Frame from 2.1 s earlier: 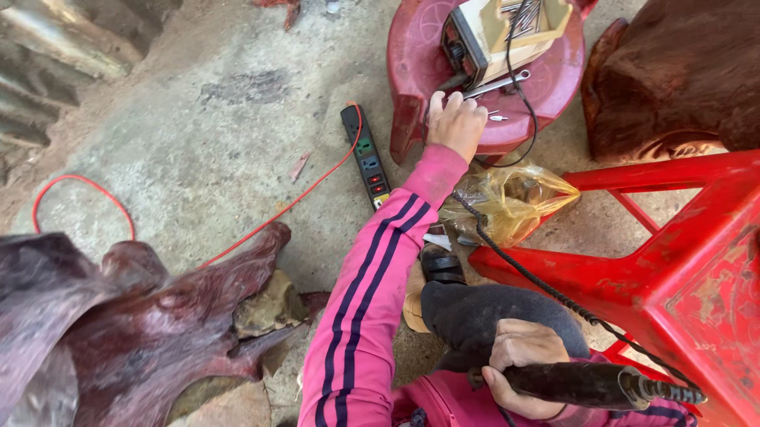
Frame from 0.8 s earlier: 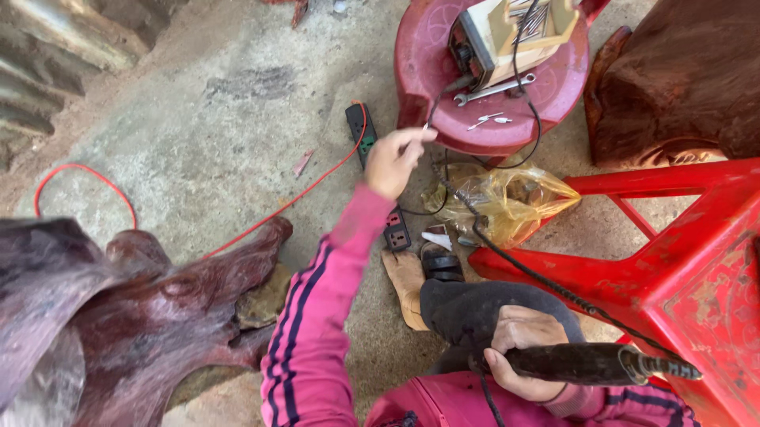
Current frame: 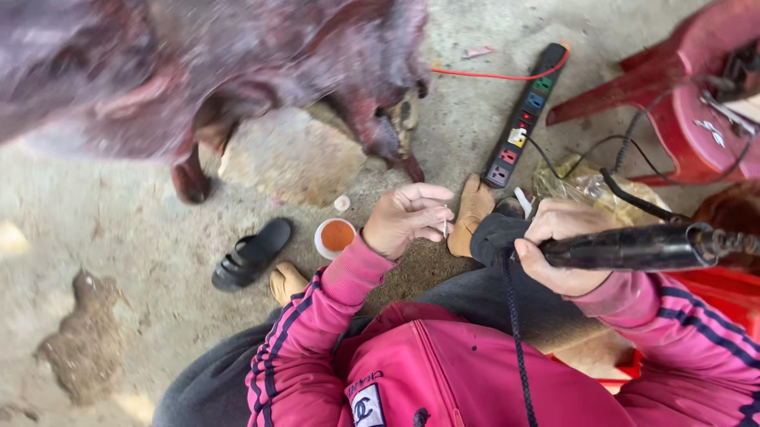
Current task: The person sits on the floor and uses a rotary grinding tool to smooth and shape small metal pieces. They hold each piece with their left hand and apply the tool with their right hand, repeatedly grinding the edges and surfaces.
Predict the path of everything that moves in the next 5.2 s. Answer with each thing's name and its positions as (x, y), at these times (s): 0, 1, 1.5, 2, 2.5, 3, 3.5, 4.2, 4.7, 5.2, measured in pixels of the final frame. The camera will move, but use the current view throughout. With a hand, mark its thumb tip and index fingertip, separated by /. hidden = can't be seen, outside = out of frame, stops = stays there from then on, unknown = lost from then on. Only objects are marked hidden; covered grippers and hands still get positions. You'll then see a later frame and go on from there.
black rotary grinding tool: (623, 249) (484, 181) (517, 191) (545, 213) (640, 230) (648, 219) (547, 250) (515, 267) (507, 271) (505, 279)
small thin metal piece: (445, 227) hidden hidden hidden hidden (457, 223) (451, 255) (448, 265) stops
left hand: (439, 209)/(447, 195) (425, 312)/(421, 295) (433, 332)/(440, 317) (421, 164)/(418, 157) (488, 147)/(502, 128) (446, 211)/(454, 212) (441, 241)/(447, 239) (437, 252)/(441, 253) stops
right hand: (517, 241)/(535, 247) (436, 242)/(452, 243) (461, 264)/(475, 260) (486, 266)/(508, 266) (546, 224)/(560, 237) (539, 224)/(555, 235) (463, 258)/(480, 261) (446, 275)/(463, 279) (444, 279)/(461, 278) (443, 281)/(457, 282)

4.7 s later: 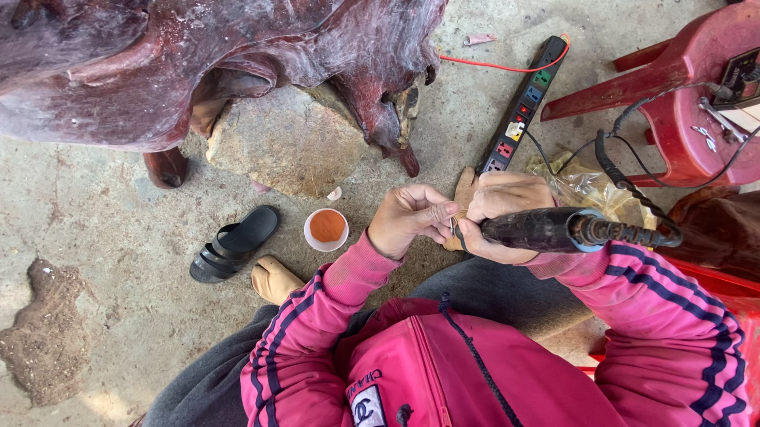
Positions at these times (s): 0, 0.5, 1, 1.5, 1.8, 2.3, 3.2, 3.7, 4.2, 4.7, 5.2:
black rotary grinding tool: (537, 229) (532, 236) (524, 238) (546, 199) (511, 220) (507, 204) (545, 199) (544, 216) (540, 225) (536, 226) (533, 229)
small thin metal piece: (452, 224) (452, 226) (450, 223) (435, 186) (433, 169) (433, 166) (429, 197) (447, 217) stops
left hand: (448, 206)/(449, 211) (449, 206)/(450, 211) (447, 207)/(448, 212) (428, 163)/(431, 168) (426, 148)/(428, 153) (421, 145)/(423, 147) (425, 175)/(431, 176) (448, 194)/(448, 200) stops
right hand: (460, 222)/(482, 223) (458, 224)/(477, 226) (454, 227)/(473, 229) (469, 214)/(473, 213) (459, 223)/(441, 186) (458, 216)/(440, 176) (468, 205)/(482, 205) (469, 208)/(491, 214) (466, 213)/(489, 221) (464, 214)/(487, 222) (463, 218)/(487, 224)

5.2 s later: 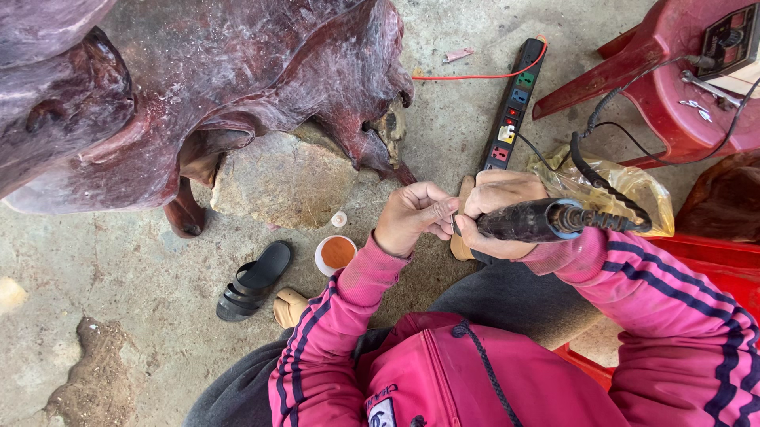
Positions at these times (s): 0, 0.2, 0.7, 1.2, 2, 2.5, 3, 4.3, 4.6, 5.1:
black rotary grinding tool: (526, 221) (524, 226) (520, 239) (516, 239) (550, 234) (541, 259) (541, 253) (546, 252) (537, 242) (556, 232)
right hand: (458, 220)/(481, 222) (457, 223)/(478, 223) (457, 225)/(475, 224) (457, 223)/(475, 223) (467, 217)/(492, 223) (460, 238)/(478, 238) (464, 228)/(480, 232) (466, 234)/(484, 238) (462, 230)/(479, 233) (469, 223)/(490, 228)

